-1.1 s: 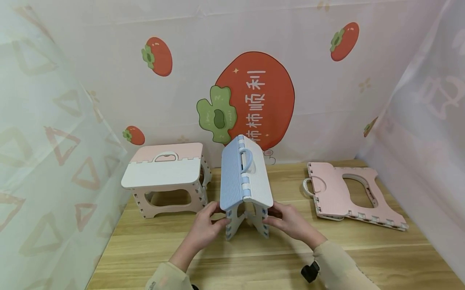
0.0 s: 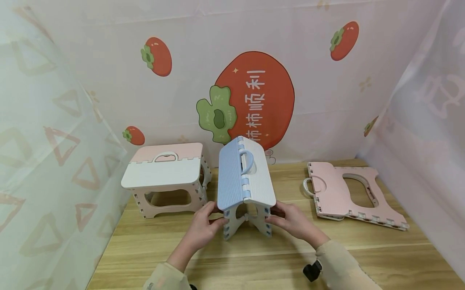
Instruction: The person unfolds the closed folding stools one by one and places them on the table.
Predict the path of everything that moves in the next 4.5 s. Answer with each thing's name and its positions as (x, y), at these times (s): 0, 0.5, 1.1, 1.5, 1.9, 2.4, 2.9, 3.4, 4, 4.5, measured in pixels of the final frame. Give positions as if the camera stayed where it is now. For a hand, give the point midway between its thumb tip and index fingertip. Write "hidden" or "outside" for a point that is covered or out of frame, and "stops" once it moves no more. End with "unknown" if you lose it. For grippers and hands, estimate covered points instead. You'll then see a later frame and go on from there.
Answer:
left hand: (223, 215) (222, 215) (221, 214) (221, 215) (220, 214) (220, 214) (220, 214) (217, 211) (201, 197) (210, 183)
right hand: (262, 212) (262, 212) (263, 212) (263, 212) (264, 211) (265, 211) (264, 210) (266, 210) (282, 192) (279, 179)

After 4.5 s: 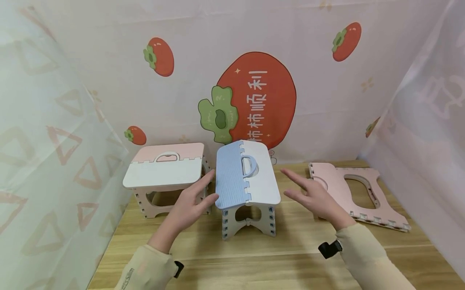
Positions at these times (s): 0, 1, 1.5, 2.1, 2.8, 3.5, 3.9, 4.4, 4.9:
left hand: (211, 184) (235, 181) (235, 181) unknown
right hand: (281, 180) (256, 180) (252, 180) (252, 181) (251, 183) (250, 183) (251, 186) (246, 198) (239, 204)

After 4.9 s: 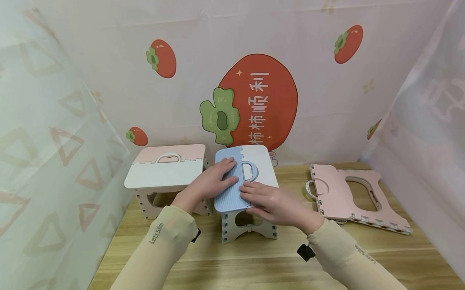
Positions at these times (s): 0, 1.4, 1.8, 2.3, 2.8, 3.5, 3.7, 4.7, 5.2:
blue and white folding stool: (248, 190) (253, 191) (255, 191) (257, 191) (257, 190) (254, 186) (254, 185) (248, 178) (245, 176)
left hand: (233, 171) (236, 176) (236, 181) (236, 186) (237, 190) unknown
right hand: (240, 205) (248, 207) (256, 206) (263, 202) (270, 196) (272, 193) (272, 191) (271, 181) (269, 177)

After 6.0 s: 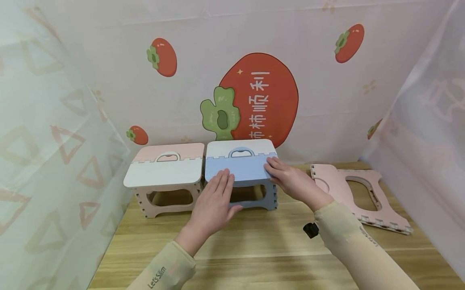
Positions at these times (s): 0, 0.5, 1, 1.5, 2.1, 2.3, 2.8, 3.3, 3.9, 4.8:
pink folding stool: (354, 196) (354, 196) (354, 196) (354, 196) (354, 196) (354, 196) (354, 196) (352, 196) (351, 198) (346, 205)
left hand: (233, 192) (233, 192) (231, 193) (229, 201) (232, 217) (232, 219) (234, 224) (240, 226) (247, 225) (252, 222)
right hand: (265, 174) (264, 174) (268, 175) (292, 182) (327, 196) (335, 203) (341, 211) (345, 212) (353, 214) (350, 219)

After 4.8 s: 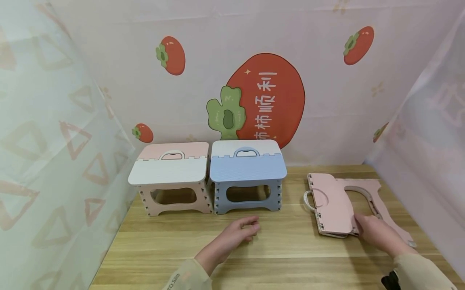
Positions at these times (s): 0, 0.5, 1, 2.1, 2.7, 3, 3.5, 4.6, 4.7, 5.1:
pink folding stool: (352, 208) (347, 212) (343, 214) stops
left hand: (256, 222) (258, 219) (263, 215) (277, 213) (280, 214) (282, 215) (284, 215) (291, 214) stops
right hand: (355, 222) (353, 237) (354, 242) stops

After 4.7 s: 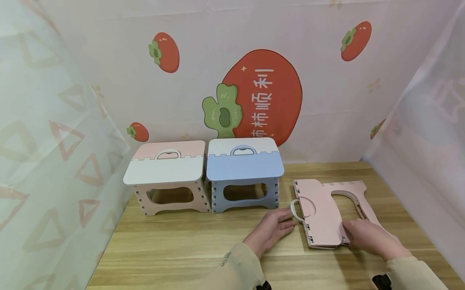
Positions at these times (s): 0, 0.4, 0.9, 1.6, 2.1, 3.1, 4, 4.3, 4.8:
left hand: (288, 212) (287, 210) (290, 209) (288, 210) (291, 209) (297, 210) (304, 206) (304, 202) (304, 197)

